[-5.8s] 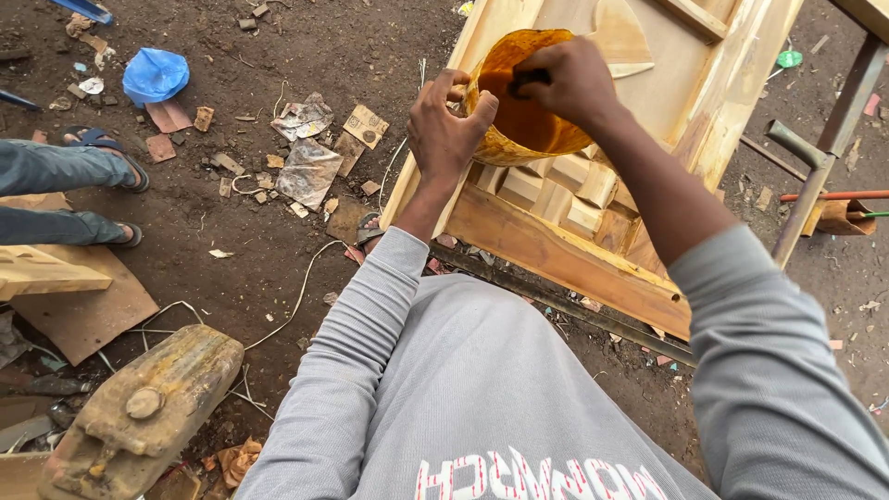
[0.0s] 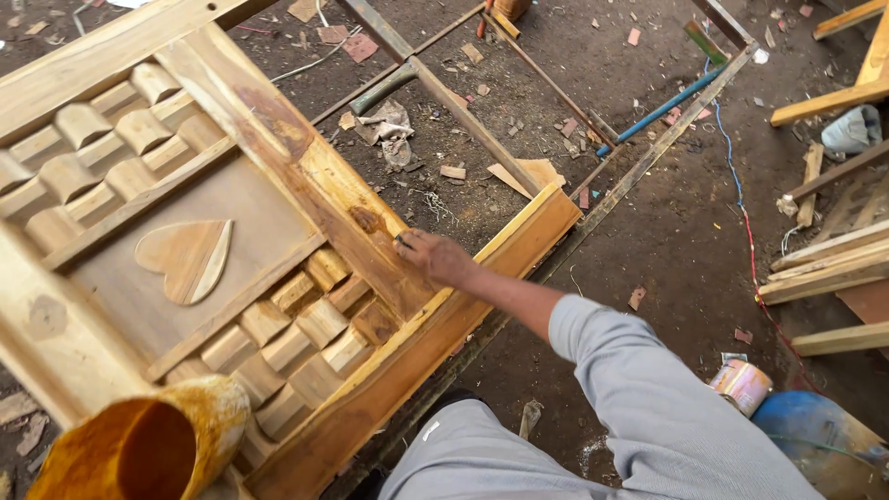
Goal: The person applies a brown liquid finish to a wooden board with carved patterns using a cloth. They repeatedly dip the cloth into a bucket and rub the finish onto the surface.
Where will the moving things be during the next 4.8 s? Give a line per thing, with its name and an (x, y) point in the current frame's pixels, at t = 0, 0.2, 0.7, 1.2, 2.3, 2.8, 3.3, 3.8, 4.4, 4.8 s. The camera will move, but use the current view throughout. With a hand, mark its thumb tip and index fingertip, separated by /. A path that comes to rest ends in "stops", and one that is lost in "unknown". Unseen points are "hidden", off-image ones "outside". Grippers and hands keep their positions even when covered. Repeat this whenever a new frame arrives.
orange-stained plastic container: (143, 447) (136, 462) (131, 471) (129, 474) hidden hidden (173, 427) (163, 452) (138, 444) (143, 443)
small dark cloth: (403, 243) (401, 241) (399, 326) (372, 387) (331, 378) (332, 382) (327, 377) (260, 376) (195, 415) (154, 442)
left hand: (143, 472)/(122, 479) (117, 494)/(97, 498) outside outside unknown
right hand: (409, 245)/(394, 240) (400, 250)/(402, 250) (403, 324)/(392, 310) (367, 399)/(369, 376) (340, 389)/(332, 386) (349, 393)/(330, 391) (328, 386)/(318, 376) (269, 385)/(260, 352) (198, 426)/(179, 391) (146, 430)/(133, 445)

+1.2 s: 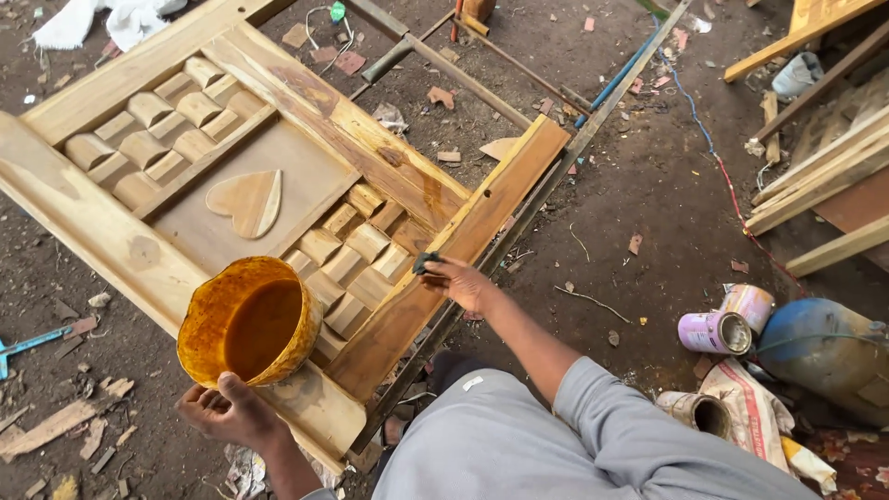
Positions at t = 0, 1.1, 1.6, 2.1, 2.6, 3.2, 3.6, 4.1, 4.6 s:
orange-stained plastic container: (250, 325) hidden hidden (270, 308) (269, 318) (261, 287) stops
small dark cloth: (426, 262) (388, 276) (389, 276) (385, 273) (344, 234) (310, 241) (266, 299) (265, 301) (249, 303)
right hand: (425, 265)/(422, 260) (396, 284)/(389, 282) (405, 282)/(389, 283) (386, 279)/(376, 275) (355, 233)/(339, 223) (315, 246)/(296, 224) (260, 288)/(251, 302) (258, 293)/(262, 297) (258, 304)/(242, 307)

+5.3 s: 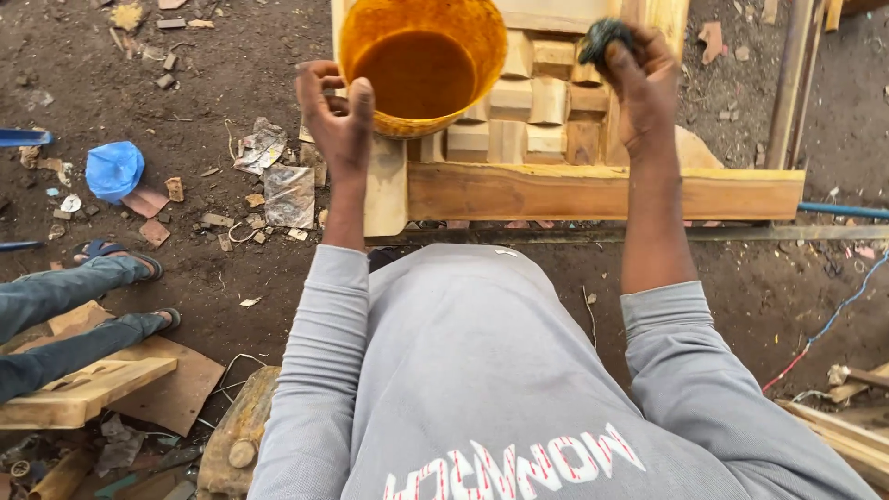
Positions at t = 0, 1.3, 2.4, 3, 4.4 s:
orange-stained plastic container: (421, 58) (417, 54) (402, 64) (383, 70) (432, 43)
small dark cloth: (606, 42) (558, 117) (538, 95) (533, 70) (563, 80)
left hand: (366, 76)/(342, 73) (358, 83)/(337, 79) (348, 91)/(328, 80) (329, 91)/(305, 84) (378, 60)/(351, 54)
right hand: (605, 47)/(611, 26) (559, 108)/(566, 90) (543, 100)/(534, 98) (534, 78)/(527, 74) (558, 89)/(537, 54)

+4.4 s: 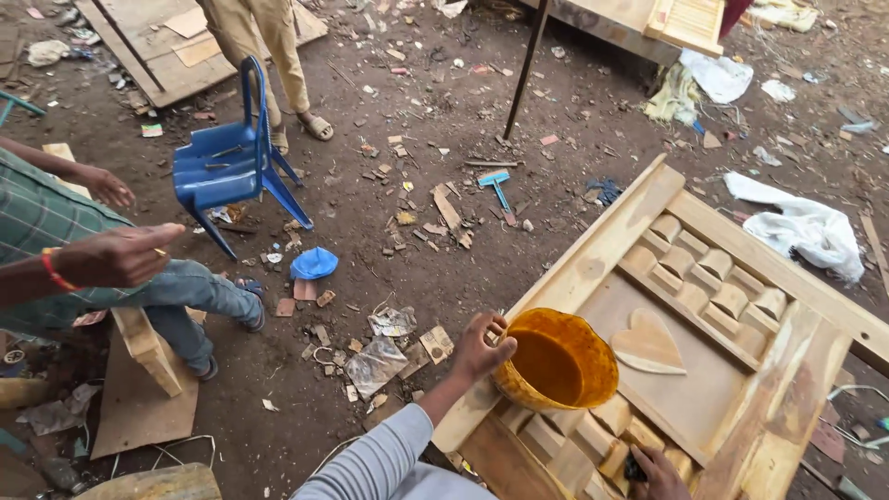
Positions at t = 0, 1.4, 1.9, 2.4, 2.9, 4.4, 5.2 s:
small dark cloth: (635, 467) (617, 479) (624, 475) (628, 468) (620, 458) (587, 488) (577, 494)
right hand: (627, 470)/(623, 430) (620, 483)/(631, 473) (621, 478)/(638, 463) (625, 468)/(629, 457) (614, 459)/(617, 448) (599, 494)/(594, 482) (594, 493)/(586, 478)

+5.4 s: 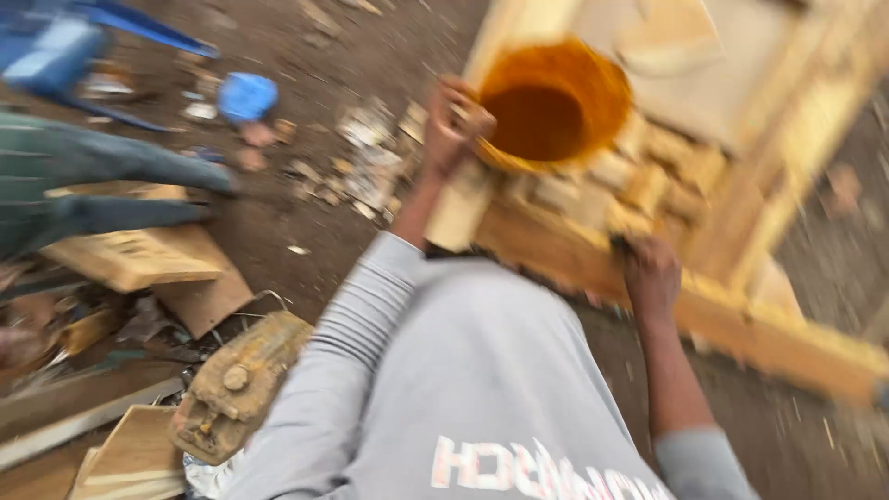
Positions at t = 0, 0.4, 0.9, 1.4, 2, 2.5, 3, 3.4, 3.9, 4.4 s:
orange-stained plastic container: (549, 107) (530, 128) (529, 124) (524, 130) (534, 120) (530, 123) (531, 118) (536, 115) stops
small dark cloth: (621, 246) (615, 244) (626, 246) (596, 237) (667, 223) (653, 204) (647, 216) (693, 192) (688, 194) (687, 222)
left hand: (495, 105)/(476, 84) (474, 118)/(462, 102) (473, 119)/(458, 104) (476, 117)/(459, 103) (477, 117)/(459, 102) (479, 114)/(459, 102) (476, 117)/(460, 101) stops
right hand: (629, 244)/(625, 233) (622, 249)/(620, 234) (625, 250)/(631, 238) (602, 238)/(599, 231) (672, 218)/(685, 210) (660, 197)/(660, 188) (646, 218)/(653, 207) (699, 194)/(709, 183) (693, 195)/(695, 182) (695, 215)/(690, 211)

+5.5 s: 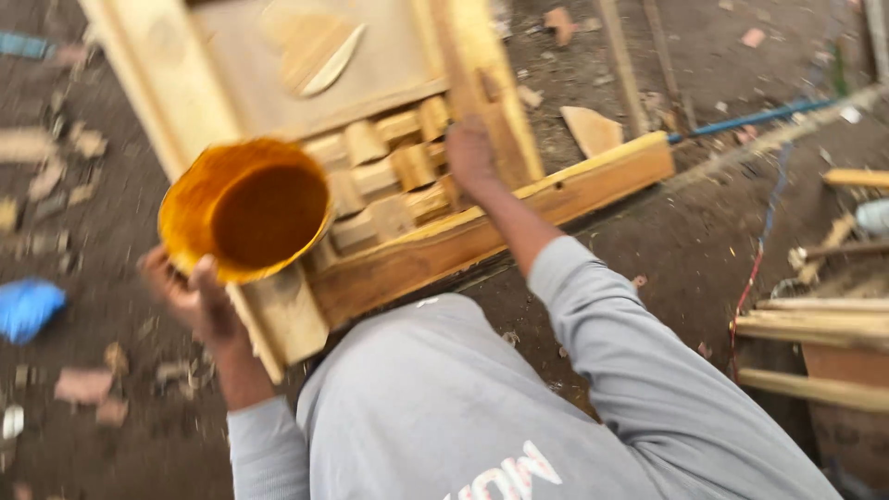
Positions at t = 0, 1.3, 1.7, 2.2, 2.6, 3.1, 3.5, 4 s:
orange-stained plastic container: (247, 211) (233, 218) (236, 218) (235, 212) (224, 218) (226, 228) (241, 221) (221, 153)
small dark cloth: hidden (415, 232) (452, 241) (437, 254) (388, 325) (380, 391) (358, 356) (320, 322)
left hand: (205, 261)/(178, 249) (189, 271)/(157, 240) (192, 275)/(158, 242) (188, 267)/(157, 234) (181, 269)/(157, 234) (179, 271)/(165, 244) (178, 263)/(187, 240) (135, 165)/(163, 147)
right hand: (454, 133)/(455, 133) (424, 243)/(419, 232) (440, 240)/(450, 235) (438, 270)/(435, 258) (379, 320)/(393, 302) (392, 383)/(390, 373) (372, 346)/(373, 337) (326, 327)/(337, 310)

